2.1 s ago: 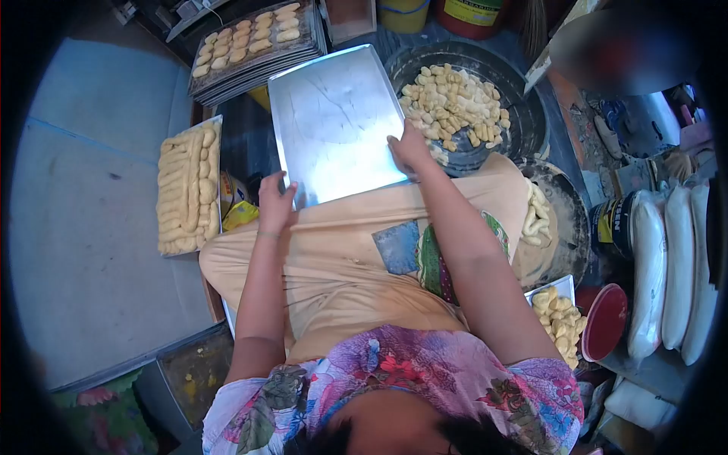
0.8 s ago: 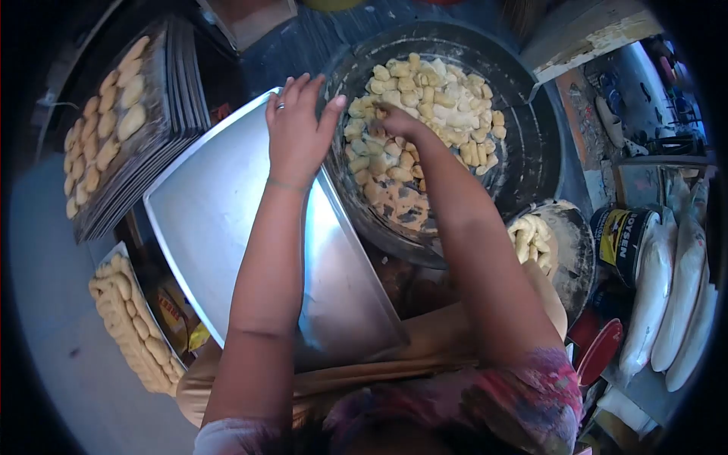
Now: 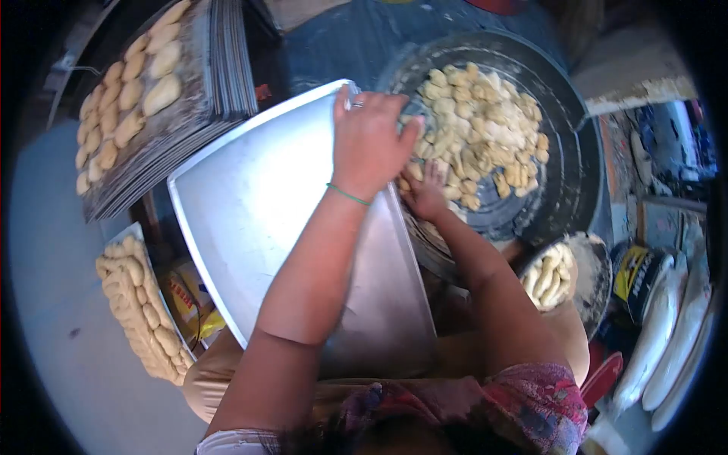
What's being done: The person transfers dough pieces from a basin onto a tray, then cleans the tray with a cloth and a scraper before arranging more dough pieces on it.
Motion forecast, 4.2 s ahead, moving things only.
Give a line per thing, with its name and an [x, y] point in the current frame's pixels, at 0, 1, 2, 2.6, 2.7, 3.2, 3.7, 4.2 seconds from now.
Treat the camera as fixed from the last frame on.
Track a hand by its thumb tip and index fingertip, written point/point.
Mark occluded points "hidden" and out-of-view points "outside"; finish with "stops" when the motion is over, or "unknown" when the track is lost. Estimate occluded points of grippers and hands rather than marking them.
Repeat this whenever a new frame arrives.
silver metal baking tray: [301, 233] [319, 227] [313, 221] [318, 219] [318, 219] [321, 221] [323, 223] [323, 217]
right hand: [399, 195]/[405, 167] [400, 181]/[412, 174] [417, 163]/[409, 149] [442, 137]/[440, 130] [465, 139]/[467, 133] [451, 180]/[461, 166] [469, 198]/[456, 211] [448, 128]/[425, 117]

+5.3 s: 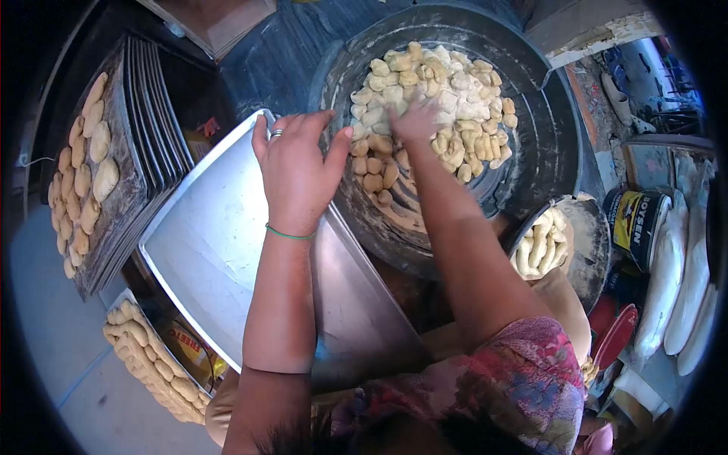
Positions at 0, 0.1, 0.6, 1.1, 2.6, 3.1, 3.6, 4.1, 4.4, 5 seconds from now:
handful of dough pieces: hidden hidden hidden hidden hidden hidden hidden hidden [425, 119] [262, 302]
right hand: [388, 107]/[420, 89] [359, 155]/[372, 127] [379, 187]/[386, 163] [396, 134]/[419, 110] [365, 127]/[372, 103] [402, 178]/[396, 145] [377, 194]/[369, 151] [403, 157]/[398, 132] [430, 121]/[437, 92] [279, 324]/[254, 311]

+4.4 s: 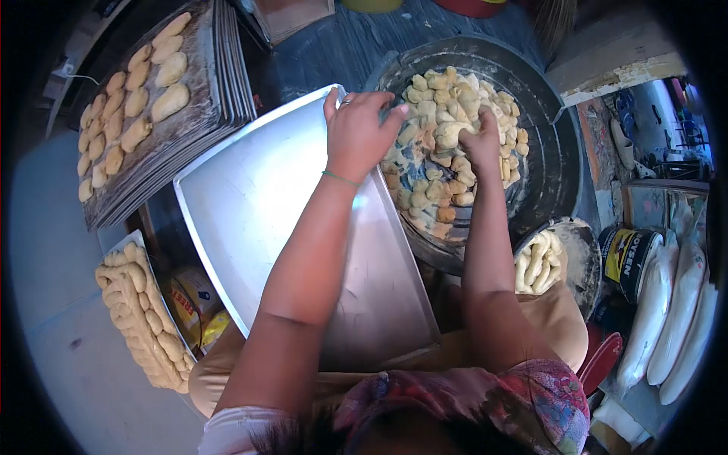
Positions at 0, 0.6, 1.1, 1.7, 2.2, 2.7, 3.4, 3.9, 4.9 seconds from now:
handful of dough pieces: [453, 131] [293, 251] [314, 243] stops
handful of dough pieces: hidden hidden hidden [424, 182] [357, 166] [285, 201] hidden hidden hidden
left hand: [403, 109]/[389, 101] [276, 116]/[329, 115] [296, 115]/[333, 108] [296, 113]/[331, 106] [245, 103]/[321, 93] [287, 124]/[314, 108] [197, 200]/[185, 185] [203, 195]/[197, 184] [268, 164]/[259, 144]
right hand: [459, 131]/[468, 109] [320, 259]/[302, 241] [417, 164]/[425, 127] [424, 190]/[426, 171] [362, 182]/[334, 139] [298, 202]/[293, 145] [233, 205]/[214, 178] [261, 211]/[260, 185] [297, 141]/[304, 109]

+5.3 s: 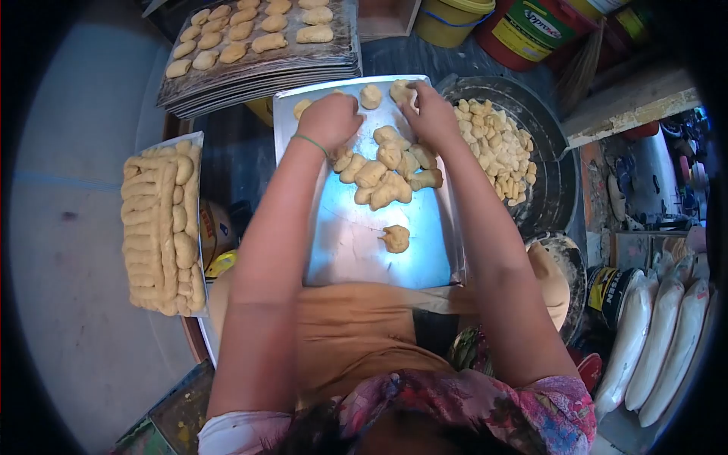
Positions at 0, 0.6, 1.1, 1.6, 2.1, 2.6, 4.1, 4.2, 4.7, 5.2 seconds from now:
oval dough piece: [341, 158] [308, 147] [308, 146] [304, 150] [311, 143] hidden [309, 147] stops
round dough piece: hidden hidden hidden hidden [387, 153] [385, 151] [375, 133] stops
oval dough piece: hidden hidden hidden hidden hidden hidden [418, 193] [416, 174] [413, 175] [409, 176]
lumpy dough piece: hidden hidden hidden hidden hidden hidden [395, 216] [395, 216] [391, 198] [389, 181]
oblong dough piece: hidden hidden hidden hidden hidden hidden [361, 225] [355, 224] [352, 201] [349, 177]
left hand: [360, 119]/[354, 113] [306, 141]/[296, 134] [310, 115]/[303, 99] [311, 129]/[297, 112] [316, 140]/[300, 126] [348, 146]/[339, 131] [354, 244]/[360, 211] [350, 255]/[349, 214] [327, 198]/[317, 176] [349, 190]/[343, 179]
right hand: [397, 108]/[405, 91] [339, 134]/[346, 125] [338, 109]/[341, 92] [356, 109]/[363, 96] [394, 98]/[398, 78] [388, 158]/[384, 136] [417, 193]/[417, 179] [412, 177]/[421, 162] [394, 199]/[398, 181] [378, 229]/[386, 215]

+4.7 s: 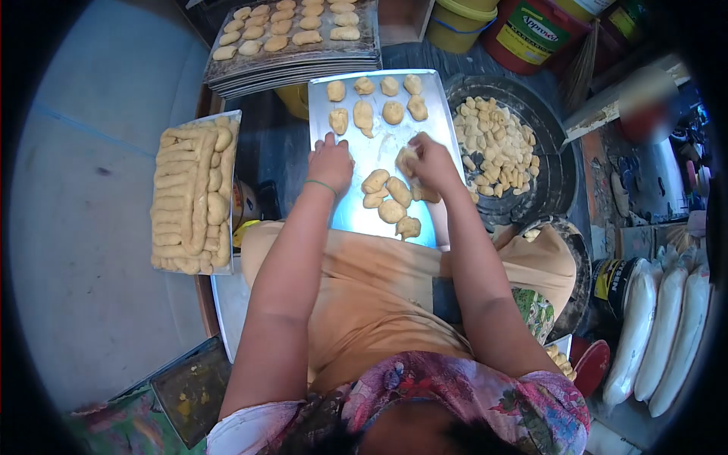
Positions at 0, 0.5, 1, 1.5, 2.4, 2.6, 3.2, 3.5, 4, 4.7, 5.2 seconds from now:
lumpy dough piece: [406, 160] [404, 144] stops
oblong dough piece: [374, 162] [372, 142] [372, 144] stops
folded dough piece: [374, 198] [374, 198] [374, 198] [374, 198] [365, 192] [363, 190] [350, 186] stops
oblong dough piece: [398, 191] [398, 191] [398, 191] [398, 191] [395, 190] [394, 176] [376, 188] stops
round dough piece: [391, 212] [391, 212] [391, 212] [391, 212] [391, 212] [391, 212] [393, 202] [406, 175] stops
long dough piece: [425, 193] [425, 193] [425, 193] [425, 193] hidden hidden hidden [422, 201] [433, 173] [431, 169] [434, 174]
lumpy round dough piece: [408, 227] [408, 227] [408, 227] [408, 227] [408, 227] [408, 227] [408, 227] [408, 227] [408, 227] [354, 220] [349, 219]
left hand: [353, 161]/[345, 143] [372, 152]/[367, 145] [381, 158]/[371, 152] [353, 153]/[348, 143] [381, 193]/[380, 183] [367, 190]/[360, 182] [349, 164]/[338, 151] [379, 181]/[370, 166] [407, 197]/[405, 174] [366, 237]/[369, 220] [350, 214]/[347, 206]
right hand: [409, 161]/[412, 148] [395, 186]/[402, 176] [430, 149]/[422, 131] [420, 155]/[413, 127] [399, 187]/[400, 172] [397, 175]/[400, 165] [393, 206]/[401, 185] [410, 183]/[417, 171] [429, 173]/[439, 168] [428, 191]/[430, 182] [359, 233]/[368, 219]

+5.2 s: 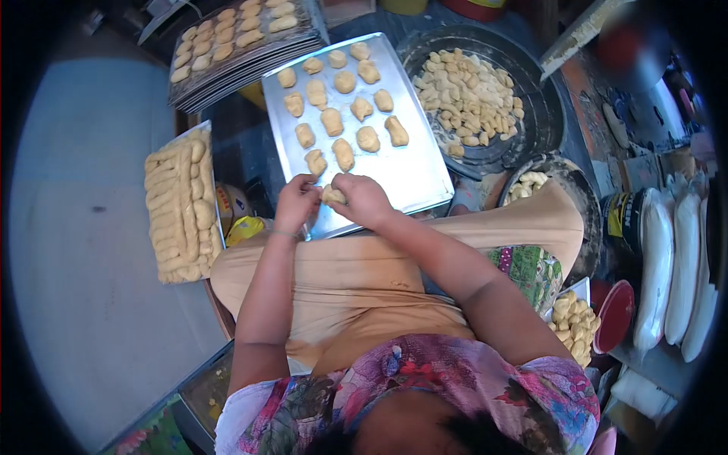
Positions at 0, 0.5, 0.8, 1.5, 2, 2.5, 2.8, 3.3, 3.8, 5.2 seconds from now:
silver metal baking tray: [350, 134] [356, 126] [360, 114] [355, 111] [349, 121] [350, 133] [348, 133] [348, 133] [359, 118] [350, 134]
round dough piece: hidden hidden hidden hidden hidden [402, 101] [359, 186] stops
oval dough piece: hidden hidden hidden hidden hidden [406, 118] [371, 203] [383, 172] [385, 170] [384, 180]
left hand: [320, 188]/[317, 182] [333, 196]/[332, 186] [345, 202]/[334, 184] [343, 202]/[335, 180] [337, 208]/[334, 181] [335, 196]/[331, 182] [338, 207]/[335, 192] [363, 193]/[353, 187] [364, 178]/[351, 186] [349, 213]/[342, 181]
right hand: [330, 205]/[336, 188] [456, 91]/[456, 88] [421, 133]/[429, 126] [426, 118]/[420, 110] [421, 110]/[425, 100] [409, 110]/[398, 92] [375, 194]/[364, 178] [391, 168]/[388, 162] [440, 125]/[440, 119] [389, 198]/[377, 173]

